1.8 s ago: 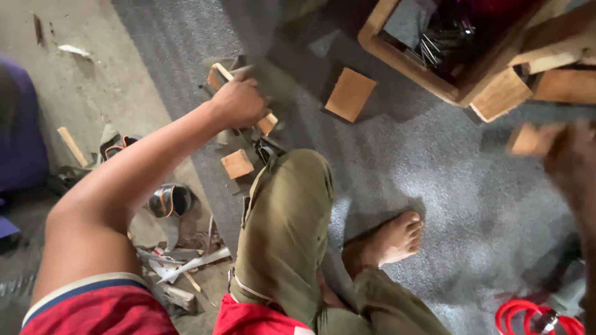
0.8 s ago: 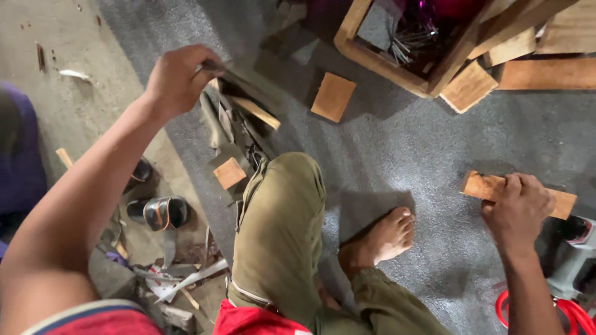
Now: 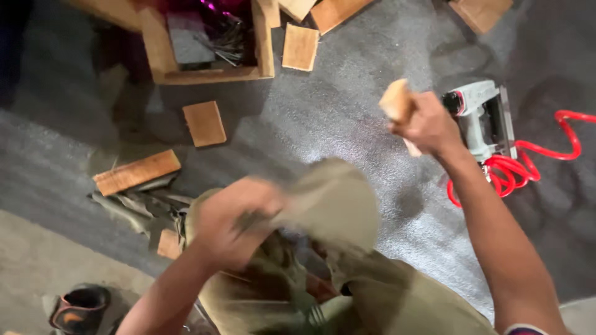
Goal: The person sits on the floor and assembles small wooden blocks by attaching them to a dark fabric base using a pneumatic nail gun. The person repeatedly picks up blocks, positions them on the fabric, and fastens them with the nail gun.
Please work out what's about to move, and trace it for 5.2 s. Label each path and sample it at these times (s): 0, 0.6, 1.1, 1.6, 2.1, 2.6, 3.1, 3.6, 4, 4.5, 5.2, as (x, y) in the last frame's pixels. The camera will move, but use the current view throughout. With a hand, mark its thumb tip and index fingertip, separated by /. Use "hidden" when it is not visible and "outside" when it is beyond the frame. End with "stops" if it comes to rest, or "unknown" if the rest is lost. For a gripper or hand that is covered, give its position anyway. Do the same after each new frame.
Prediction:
long wooden block: (405, 116) (429, 159) (418, 156) stops
olive fabric sheet: (328, 205) (353, 115) (354, 103) (359, 107) (357, 114) (358, 117) (355, 118) (350, 131) (336, 129) (334, 134) (345, 130)
left hand: (280, 209)/(276, 199) (327, 115)/(311, 93) (340, 140)/(334, 122) (341, 136)/(333, 128) (343, 146)/(334, 142) (339, 140)/(337, 138) (336, 135)/(340, 134) (339, 140)/(338, 137) (328, 144)/(314, 129) (329, 145)/(316, 131) (329, 155)/(323, 139)
right hand: (399, 127)/(412, 104) (416, 152)/(445, 134) (357, 146)/(367, 128) (339, 138)/(345, 133) (335, 135)/(340, 129) (341, 133)/(338, 132) (342, 146)/(341, 136) (352, 147)/(351, 141) (363, 150)/(363, 142) (359, 153)/(359, 146) (346, 156)/(346, 146)

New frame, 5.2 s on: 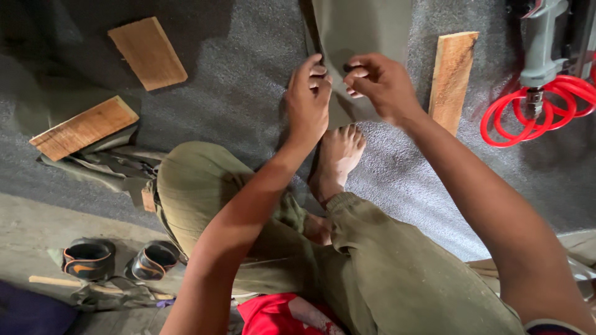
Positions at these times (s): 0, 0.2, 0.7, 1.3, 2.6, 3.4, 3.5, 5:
olive fabric sheet: (349, 42) (345, 41) (335, 48) (333, 45) (372, 35) (370, 36) (367, 37) (365, 38)
olive fabric sheet: hidden hidden (368, 75) (377, 67) (397, 3) (391, 39) (390, 40) (501, 7)
left hand: (327, 79)/(318, 57) (332, 78)/(326, 57) (334, 76)/(332, 56) (333, 59)/(318, 41) (384, 90)/(394, 70) (378, 94)/(387, 80) (377, 94)/(385, 81) (331, 28)/(330, 29)
right hand: (349, 79)/(349, 64) (345, 64)/(348, 50) (350, 6)/(348, 17) (378, 9)/(379, 23) (405, 24)/(403, 34) (381, 1)/(386, 9) outside/(381, 8) (529, 5)/outside

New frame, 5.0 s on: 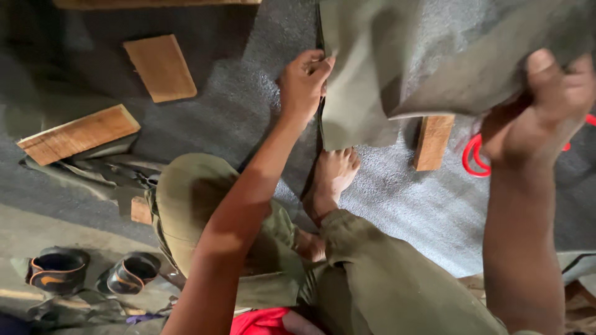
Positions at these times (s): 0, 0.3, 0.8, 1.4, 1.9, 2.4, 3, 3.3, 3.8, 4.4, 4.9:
olive fabric sheet: (363, 70) (369, 64) (361, 62) (353, 58) (356, 60) (355, 61) (359, 63) (358, 63) (350, 62) (285, 46) (268, 70)
olive fabric sheet: (489, 65) (261, 89) (205, 101) stops
olive fabric sheet: hidden hidden hidden (368, 57) (366, 59) (367, 61) (369, 61) (369, 61) (366, 62) (384, 47) (383, 35)
left hand: (334, 58)/(332, 58) (337, 59)/(328, 47) (337, 56)/(328, 40) (319, 31)/(318, 23) (319, 31)/(318, 29) (323, 41)/(322, 33) (334, 46)/(326, 46) (333, 46)/(325, 46) (324, 42)/(319, 37) (255, 51)/(244, 56) (269, 83)/(264, 74)
right hand: (511, 66)/(513, 49) (250, 160)/(238, 128) (387, 95)/(404, 70) (397, 7)/outside (416, 1)/outside (408, 3)/outside (413, 4)/outside (411, 4)/outside outside (471, 11)/(476, 10) (469, 17)/(473, 16)

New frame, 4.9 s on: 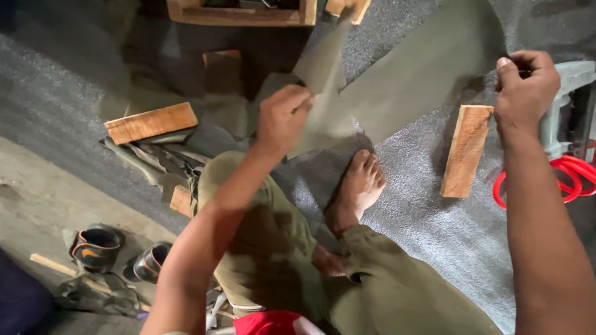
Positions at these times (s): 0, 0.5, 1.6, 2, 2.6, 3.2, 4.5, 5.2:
long wooden block: (466, 151) (466, 151) (466, 151) (466, 151) (466, 151) (470, 149) (408, 94) (414, 90)
olive fabric sheet: (312, 93) (325, 79) (314, 103) (253, 114) (283, 107) (296, 85) stops
olive fabric sheet: (419, 74) (428, 79) (427, 60) (427, 60) (427, 60) (421, 75) (433, 66) (437, 77)
left hand: (312, 99)/(309, 91) (322, 104)/(343, 82) (331, 111)/(342, 81) (268, 90)/(277, 84) (292, 113)/(283, 93) (357, 104)/(350, 98) (388, 80)/(376, 70) (393, 99)/(397, 80)
right hand: (503, 64)/(507, 63) (496, 64)/(502, 62) (358, 90)/(360, 101) (322, 77)/(329, 88) (309, 147)/(307, 139) (439, 163)/(487, 134) (377, 102)/(448, 75) (397, 119)/(436, 86)

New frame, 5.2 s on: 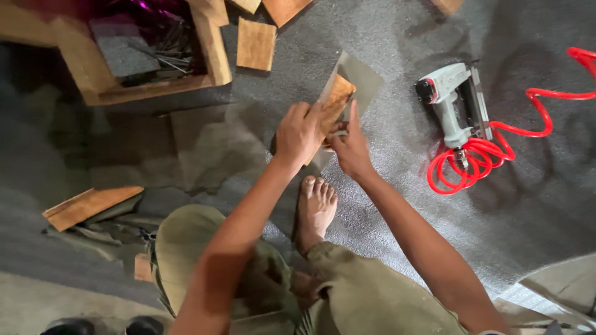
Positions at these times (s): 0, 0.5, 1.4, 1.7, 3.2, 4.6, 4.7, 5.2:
long wooden block: (329, 115) (344, 99) (333, 97) (319, 106) (309, 95) (311, 120) (311, 118) (318, 127)
olive fabric sheet: (349, 98) (351, 94) (334, 91) (327, 95) (325, 93) (306, 114) (307, 115) (316, 124)
gray pneumatic nail gun with red hose: (453, 102) (453, 98) (401, 86) (375, 101) (420, 143) stops
left hand: (322, 122)/(320, 105) (325, 119)/(330, 92) (325, 141)/(319, 104) (316, 148)/(303, 111) (324, 133)/(290, 96) (313, 114)/(316, 86) (315, 115)/(309, 98) (309, 130)/(306, 120)
right hand: (330, 138)/(355, 102) (433, 119)/(467, 86) (395, 112)/(395, 103) (381, 136)/(378, 124) (355, 144)/(366, 127) (326, 112)/(328, 108) (329, 115)/(330, 110) (334, 134)/(329, 123)

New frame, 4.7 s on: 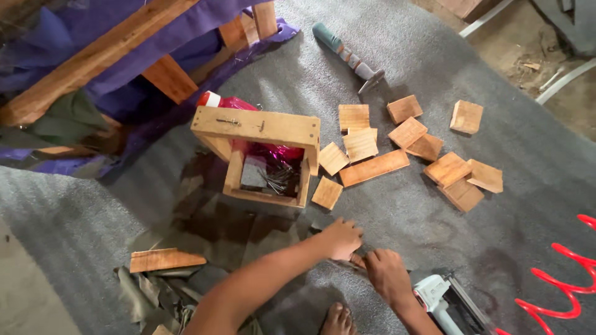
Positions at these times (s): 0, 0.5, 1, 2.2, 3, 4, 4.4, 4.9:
long wooden block: (354, 259) (359, 267) (365, 231) (366, 239) (364, 242) (360, 242) (361, 243) (363, 230)
olive fabric sheet: (350, 257) (357, 265) (371, 230) (366, 238) (364, 241) (361, 241) (363, 241) (366, 227)
gray pneumatic nail gun with red hose: (445, 305) (445, 305) (440, 300) (410, 251) (381, 256) (363, 266) (385, 270) (429, 300)
left hand: (356, 261)/(353, 246) (348, 271)/(347, 262) (348, 247)/(353, 233) (350, 272)/(355, 244) (332, 280)/(333, 246) (310, 259)/(313, 240) (319, 259)/(320, 239) (352, 267)/(341, 241)
right hand: (367, 265)/(369, 261) (369, 282)/(367, 271) (421, 302)/(451, 286) (413, 273)/(414, 272) (391, 286)/(394, 284) (371, 297)/(379, 298) (388, 301)/(396, 295) (406, 289)/(408, 280)

